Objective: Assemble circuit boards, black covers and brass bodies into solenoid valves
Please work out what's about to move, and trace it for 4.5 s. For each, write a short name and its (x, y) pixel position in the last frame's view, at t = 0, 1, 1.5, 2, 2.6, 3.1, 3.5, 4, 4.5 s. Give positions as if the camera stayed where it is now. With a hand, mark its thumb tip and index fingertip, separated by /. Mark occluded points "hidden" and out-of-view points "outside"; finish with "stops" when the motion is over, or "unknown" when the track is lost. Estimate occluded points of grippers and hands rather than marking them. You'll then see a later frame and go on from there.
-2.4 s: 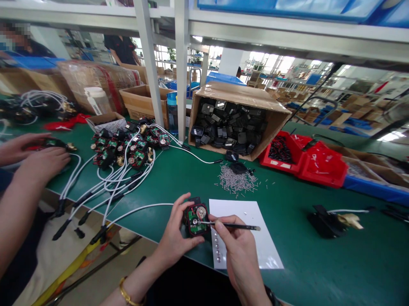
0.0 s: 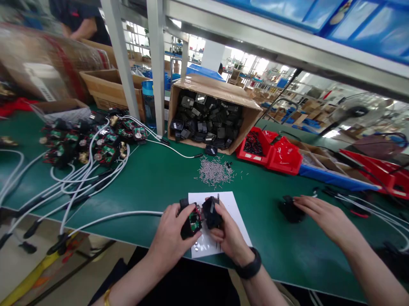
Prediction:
black valve housing with circuit board, brass body and white cable: (191, 221) (184, 223) (175, 217) (175, 221) (177, 223) (179, 227) stops
black plastic cover: (212, 212) (189, 219) (221, 206) (225, 210) stops
black tweezers: (219, 202) hidden hidden (198, 215) (201, 218) (202, 211) (195, 202) (185, 198) (180, 200)
left hand: (194, 229)/(195, 206) (186, 234)/(189, 208) (182, 233)/(177, 203) (174, 238)/(172, 203) (167, 230)/(173, 204) (170, 240)/(174, 208) (174, 233)/(179, 208) (173, 226)/(178, 206) (175, 216)/(183, 209)
right hand: (216, 205)/(209, 201) (190, 221)/(193, 203) (220, 207)/(225, 196) (187, 218)/(185, 202) (187, 226)/(184, 206) (191, 215)/(188, 214) (192, 210)/(187, 213) (186, 205)/(184, 210) (183, 205)/(184, 212)

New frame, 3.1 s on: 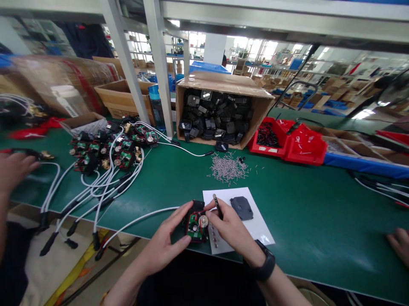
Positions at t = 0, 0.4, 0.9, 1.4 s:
black tweezers: (218, 207) (210, 200) (199, 195) (195, 198)
left hand: (189, 236)/(190, 206) (192, 230)/(194, 206) (191, 223)/(194, 204) (192, 214)/(199, 206)
right hand: (207, 212)/(205, 211) (208, 207)/(203, 210) (201, 203)/(200, 208) (198, 203)/(200, 209)

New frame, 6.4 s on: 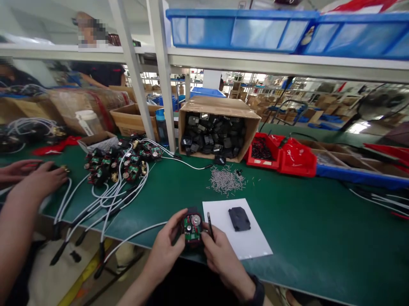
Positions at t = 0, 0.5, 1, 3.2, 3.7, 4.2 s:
left hand: (185, 233)/(187, 211) (187, 240)/(186, 212) (188, 241)/(187, 212) (189, 242)/(188, 213) (190, 246)/(185, 215) (193, 245)/(187, 216)

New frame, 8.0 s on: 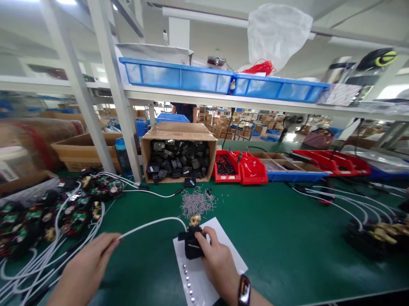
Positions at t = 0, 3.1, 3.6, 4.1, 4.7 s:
black valve housing with circuit board, brass body and white cable: (193, 241) hidden hidden (196, 255) (191, 252)

